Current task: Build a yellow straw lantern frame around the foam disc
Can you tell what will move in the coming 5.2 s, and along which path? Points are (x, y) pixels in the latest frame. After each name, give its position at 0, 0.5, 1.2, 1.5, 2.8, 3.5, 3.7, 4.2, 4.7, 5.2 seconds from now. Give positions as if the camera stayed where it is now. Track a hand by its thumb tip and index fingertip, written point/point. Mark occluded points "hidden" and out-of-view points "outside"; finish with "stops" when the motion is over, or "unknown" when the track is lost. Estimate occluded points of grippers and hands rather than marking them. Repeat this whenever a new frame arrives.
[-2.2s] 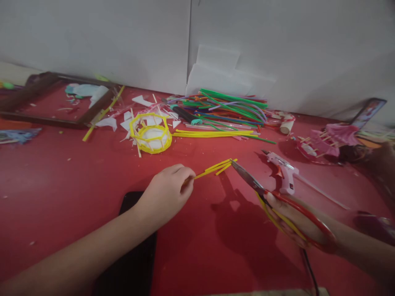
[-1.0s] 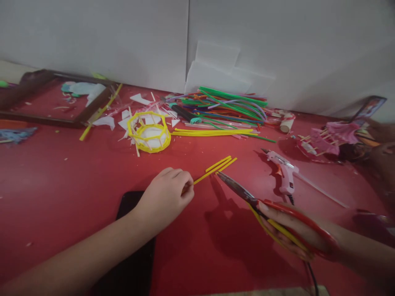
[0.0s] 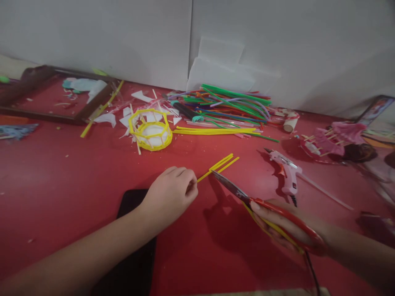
red and yellow handled scissors: (257, 206) (255, 206) (255, 206) (255, 206) (263, 132) (241, 110) (238, 111) (240, 114) stops
yellow straw piece: (204, 176) (204, 177) (202, 179) (196, 181) (216, 149) (213, 146) (210, 146) (217, 172) (218, 172) (217, 178)
left hand: (189, 185)/(190, 190) (190, 185)/(190, 190) (190, 186)/(190, 191) (184, 192)/(185, 191) (206, 153)/(207, 156) (203, 155)/(202, 154) (202, 156)/(202, 156) (210, 176)/(207, 180) (211, 174)/(211, 174) (210, 179)/(214, 182)
right hand: (247, 202)/(266, 225) (246, 203)/(265, 229) (245, 209)/(269, 232) (244, 214)/(271, 233) (262, 136)/(268, 133) (242, 113)/(244, 109) (243, 115)/(241, 108) (225, 178)/(216, 178) (230, 175)/(223, 175) (229, 178)/(220, 180)

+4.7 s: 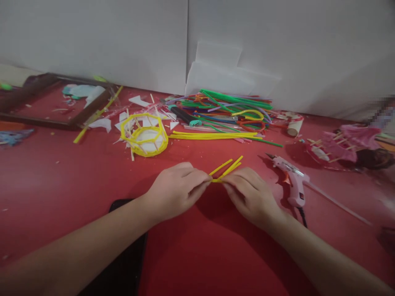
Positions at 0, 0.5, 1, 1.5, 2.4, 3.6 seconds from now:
yellow straw piece: (216, 180) (215, 187) (215, 187) (221, 180) (217, 166) (214, 166)
left hand: (207, 182)/(207, 183) (206, 188)/(211, 191) (205, 189)/(208, 194) (203, 179)/(204, 182) (189, 168)/(192, 170) (149, 148)/(119, 113)
right hand: (228, 184)/(220, 183) (226, 188)/(217, 190) (226, 191)/(217, 194) (241, 181)/(232, 185) (256, 163)/(252, 167) (288, 191)/(300, 199)

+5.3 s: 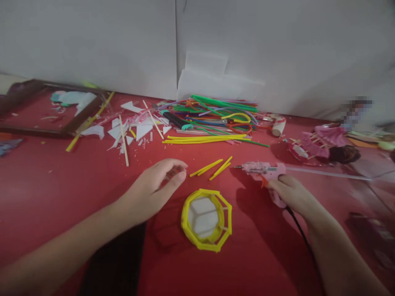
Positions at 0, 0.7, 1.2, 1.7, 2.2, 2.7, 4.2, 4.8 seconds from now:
yellow straw piece: (206, 168) (202, 162) (199, 165) (199, 165) (195, 169) (201, 167) (204, 199) (207, 217)
left hand: (183, 173)/(184, 171) (188, 170)/(185, 173) (186, 163)/(186, 166) (195, 171)/(197, 167) (191, 169)/(192, 172) (190, 167)/(194, 169) (176, 195)/(173, 206) (182, 208)/(180, 218)
right hand: (266, 182)/(273, 196) (258, 170)/(258, 175) (214, 167)/(212, 169) (208, 166)/(200, 167) (199, 171)/(196, 173) (205, 170)/(203, 173) (227, 199)/(231, 208) (230, 216)/(233, 228)

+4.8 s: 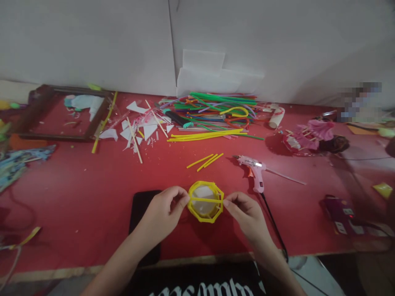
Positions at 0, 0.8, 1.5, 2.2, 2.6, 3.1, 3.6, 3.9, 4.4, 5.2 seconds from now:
pink hot glue gun: (254, 167) (254, 167) (254, 167) (254, 167) (254, 167) (253, 166) (270, 168) (270, 180) (260, 198) (257, 197)
yellow straw piece: (206, 201) (204, 194) (202, 189) (203, 189) (204, 189) (204, 188) (184, 178) (174, 165) (179, 168) (179, 167)
left hand: (187, 195)/(186, 201) (188, 196)/(183, 201) (186, 190)/(182, 194) (181, 182)/(179, 182) (176, 180)/(176, 181) (184, 188)/(180, 187) (167, 184)/(160, 183) (161, 171)/(158, 169) (164, 171)/(164, 169) (166, 173)/(166, 171)
right hand: (223, 200)/(225, 207) (220, 191)/(223, 196) (218, 187)/(221, 193) (219, 187)/(221, 193) (228, 183)/(226, 189) (256, 184)/(262, 180) (263, 183)/(266, 180) (260, 195)/(261, 203) (257, 208)/(252, 210) (257, 205)/(251, 208)

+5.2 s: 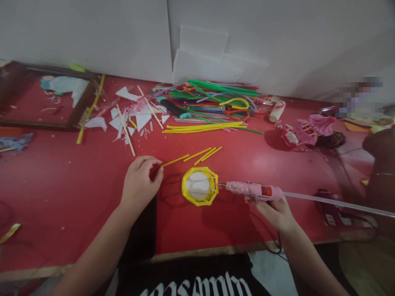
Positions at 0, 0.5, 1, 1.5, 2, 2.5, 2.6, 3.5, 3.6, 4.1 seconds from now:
pink hot glue gun: (255, 192) (256, 191) (254, 173) (249, 165) (244, 164) stops
yellow straw piece: (175, 161) (175, 161) (172, 158) (185, 173) (198, 179) (202, 180) stops
left hand: (160, 167)/(161, 164) (161, 166)/(161, 165) (155, 165)/(156, 167) (164, 174)/(166, 176) (175, 179)/(176, 183) (181, 181)/(182, 183) stops
right hand: (254, 200)/(248, 203) (255, 201)/(251, 205) (248, 180)/(247, 184) (242, 171)/(257, 187) (251, 165)/(248, 166) (224, 178)/(221, 178) (224, 178)/(221, 179) (229, 175)/(226, 178) (229, 176)/(225, 180) (220, 180)/(221, 187)

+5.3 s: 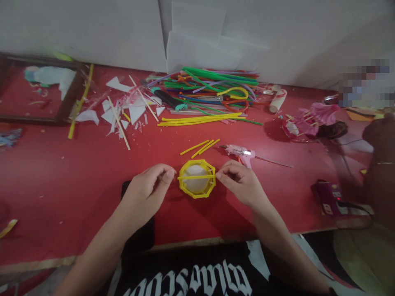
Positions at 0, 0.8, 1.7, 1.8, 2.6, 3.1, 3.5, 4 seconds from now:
left hand: (172, 171)/(173, 178) (178, 175)/(176, 184) (177, 176)/(176, 182) (178, 176)/(176, 183) (174, 173)/(173, 178) (172, 179)/(179, 168) (164, 191)/(165, 180) (168, 183)/(174, 161)
right hand: (217, 173)/(220, 181) (218, 174)/(221, 181) (217, 175)/(220, 182) (217, 175)/(220, 182) (223, 174)/(219, 179) (213, 178)/(215, 174) (222, 180)/(219, 175) (214, 189)/(203, 187)

